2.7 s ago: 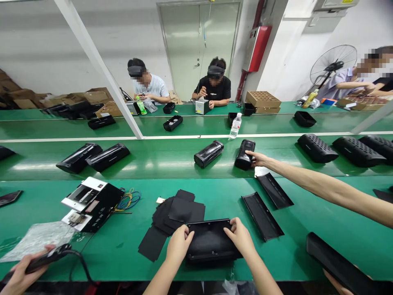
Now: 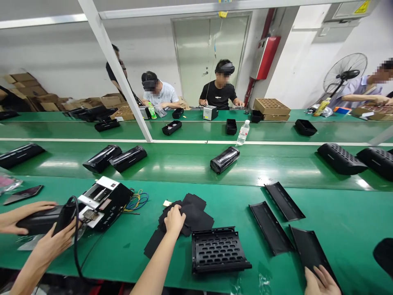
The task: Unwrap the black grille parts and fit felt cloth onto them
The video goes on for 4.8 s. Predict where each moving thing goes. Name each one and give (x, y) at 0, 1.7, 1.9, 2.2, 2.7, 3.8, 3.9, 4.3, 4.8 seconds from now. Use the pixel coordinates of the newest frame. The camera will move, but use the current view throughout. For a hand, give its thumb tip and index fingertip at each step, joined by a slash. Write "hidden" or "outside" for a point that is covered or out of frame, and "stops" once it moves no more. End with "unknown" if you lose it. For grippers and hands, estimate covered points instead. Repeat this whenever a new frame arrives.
black perforated grille panel: (312, 252) (318, 261) stops
black perforated grille panel: (218, 248) (218, 248) (218, 248) (218, 248) (218, 248) (218, 248) (220, 247) (224, 245) (229, 237)
black felt cloth sheet: (312, 252) (318, 261) stops
black felt cloth sheet: hidden (254, 220) (261, 218) (235, 224) (222, 227) (219, 250) (219, 249) (220, 246) (219, 238)
left hand: (181, 215)/(182, 210) (182, 206)/(183, 204) (182, 211)/(179, 202) (218, 222)/(217, 211) (205, 215)/(208, 211) (200, 245)/(196, 241) (201, 247)/(197, 240) (202, 245)/(195, 237) (201, 224)/(195, 223)
right hand: (304, 264)/(315, 263) (274, 220)/(270, 220) (270, 220)/(266, 218) (255, 222)/(247, 216) (245, 223)/(239, 214) (242, 243)/(243, 242) (240, 246)/(242, 246) (239, 237)/(240, 241) (240, 233)/(244, 238)

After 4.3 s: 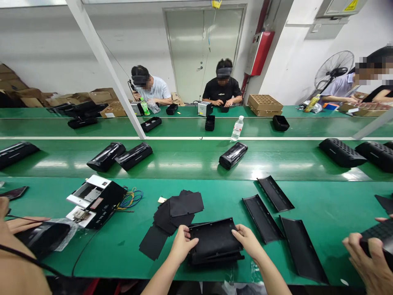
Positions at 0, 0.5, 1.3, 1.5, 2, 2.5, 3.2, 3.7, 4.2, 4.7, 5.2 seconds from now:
black perforated grille panel: (214, 238) (215, 230) (214, 242) (214, 253) (218, 259) (250, 230) (266, 214) (282, 222) (299, 231) (299, 240) (301, 240)
black felt cloth sheet: (214, 239) (213, 232) (214, 241) (214, 242) (218, 251) (238, 233) (264, 215) (281, 222) (298, 232) (299, 241) (301, 240)
black felt cloth sheet: hidden hidden hidden hidden hidden hidden hidden hidden hidden (184, 200) (208, 208)
black felt cloth sheet: (186, 203) (186, 203) (186, 203) (186, 203) (186, 203) (186, 203) (186, 203) (186, 203) (186, 203) (186, 201) (205, 207)
left hand: (196, 239)/(189, 232) (195, 219)/(189, 219) (196, 226)/(186, 226) (191, 227)/(189, 220) (192, 230)/(188, 218) (209, 218)/(205, 209) (172, 219)/(169, 214) (180, 207)/(171, 203) (179, 206)/(176, 202) (183, 203)/(182, 204) (209, 208)/(206, 209)
right hand: (232, 230)/(233, 234) (233, 225)/(237, 230) (239, 230)/(238, 234) (244, 236)/(240, 233) (251, 243)/(247, 241) (265, 233)/(255, 227) (275, 240)/(276, 239) (287, 242)/(289, 244) (301, 252)/(302, 257) (298, 252)/(302, 257) (222, 219)/(223, 215)

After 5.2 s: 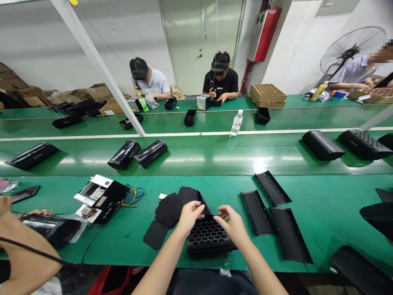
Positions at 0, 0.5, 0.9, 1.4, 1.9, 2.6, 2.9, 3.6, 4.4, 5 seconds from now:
black perforated grille panel: (209, 235) (209, 235) (209, 235) (209, 235) (209, 235) (209, 235) (209, 235) (209, 235) (208, 234) (214, 226)
black felt cloth sheet: (204, 206) (209, 212) (236, 200) (249, 200) (222, 211) (217, 212) (206, 234) (203, 237) (208, 234) (213, 225)
black felt cloth sheet: (202, 205) (206, 209) (203, 199) (194, 196) stops
left hand: (205, 206)/(203, 207) (208, 209)/(206, 213) (191, 198)/(190, 200) (189, 200)/(182, 193) (212, 212)/(211, 209) (193, 220)/(192, 226) (198, 230)/(195, 230) (189, 227)/(190, 227) (192, 222)/(188, 220) (194, 213)/(193, 209)
right hand: (217, 216)/(219, 212) (214, 209)/(214, 217) (255, 199)/(251, 202) (261, 198)/(256, 197) (249, 200)/(236, 198) (219, 227)/(217, 217) (196, 254)/(192, 239) (212, 234)/(212, 226) (221, 225)/(227, 224) (232, 211)/(237, 212)

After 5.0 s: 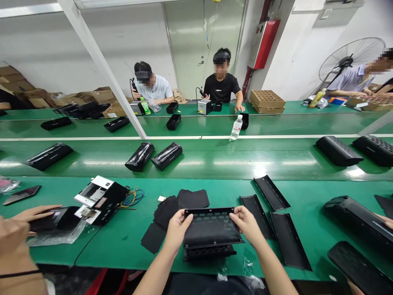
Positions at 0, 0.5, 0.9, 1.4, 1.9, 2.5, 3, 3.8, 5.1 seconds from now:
black perforated grille panel: (211, 227) (229, 234) (229, 232) (231, 232) (226, 219) (221, 203) (234, 215) (263, 246) (270, 243)
black felt cloth sheet: (211, 229) (227, 235) (227, 233) (228, 235) (223, 222) (217, 205) (230, 216) (262, 246) (270, 243)
left hand: (192, 216)/(192, 212) (199, 228)/(200, 205) (199, 222)/(199, 203) (201, 226)/(200, 207) (202, 217)/(203, 205) (201, 207)/(197, 199) (209, 211)/(208, 203) (212, 210)/(211, 206) (198, 213)/(198, 210)
right hand: (230, 214)/(235, 216) (251, 215)/(247, 203) (253, 211)/(247, 204) (253, 222)/(246, 215) (254, 217)/(255, 228) (256, 219)/(254, 220) (258, 214)/(256, 212) (277, 270)/(276, 275) (257, 262)/(258, 248)

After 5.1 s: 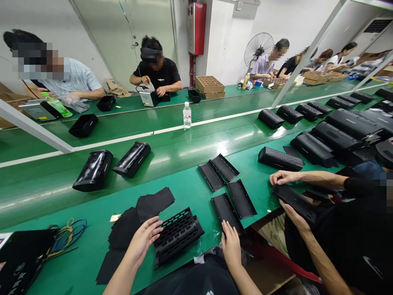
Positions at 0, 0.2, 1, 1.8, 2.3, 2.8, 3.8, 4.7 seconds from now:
black perforated grille panel: (227, 216) (226, 216) (221, 225) stops
black felt cloth sheet: (227, 216) (226, 216) (221, 225) stops
black felt cloth sheet: hidden hidden hidden (158, 209) (162, 210) (166, 219) (194, 194) (185, 200)
black felt cloth sheet: (155, 203) (155, 203) (155, 203) (155, 203) (157, 212) (159, 222) (161, 212) (135, 224)
left hand: (158, 222)/(159, 218) (158, 222)/(159, 219) (147, 231)/(148, 227) (143, 227)/(141, 217) (153, 216)/(154, 214) (157, 217)/(152, 217) (156, 211)/(156, 211) (173, 213)/(173, 207)
right hand: (223, 234)/(222, 222) (223, 235)/(222, 224) (222, 237)/(226, 222) (211, 226)/(213, 210) (169, 223)/(165, 218) (168, 217)/(166, 221) (204, 186)/(204, 187) (194, 194)/(189, 193)

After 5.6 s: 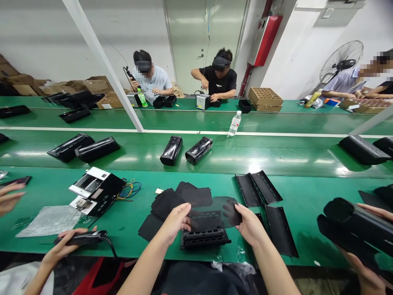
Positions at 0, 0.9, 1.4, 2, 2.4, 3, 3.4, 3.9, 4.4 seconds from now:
black perforated grille panel: (204, 232) (202, 229) (204, 222) (209, 220) (215, 220) (220, 207) (290, 188) (289, 190) (288, 192)
black felt cloth sheet: (214, 214) (202, 231) (204, 224) (210, 222) (215, 223) (218, 209) (289, 188) (289, 190) (288, 192)
left hand: (192, 206)/(196, 206) (186, 218)/(188, 217) (186, 206)/(188, 207) (181, 206)/(179, 192) (181, 211)/(176, 188) (188, 199)/(185, 186) (180, 201)/(174, 195) (184, 205)/(180, 200) (188, 203)/(189, 202)
right hand: (235, 207)/(230, 203) (217, 218)/(219, 210) (222, 210)/(222, 212) (238, 210)/(236, 194) (247, 211)/(245, 192) (246, 208)/(238, 202) (292, 200)/(288, 201) unknown

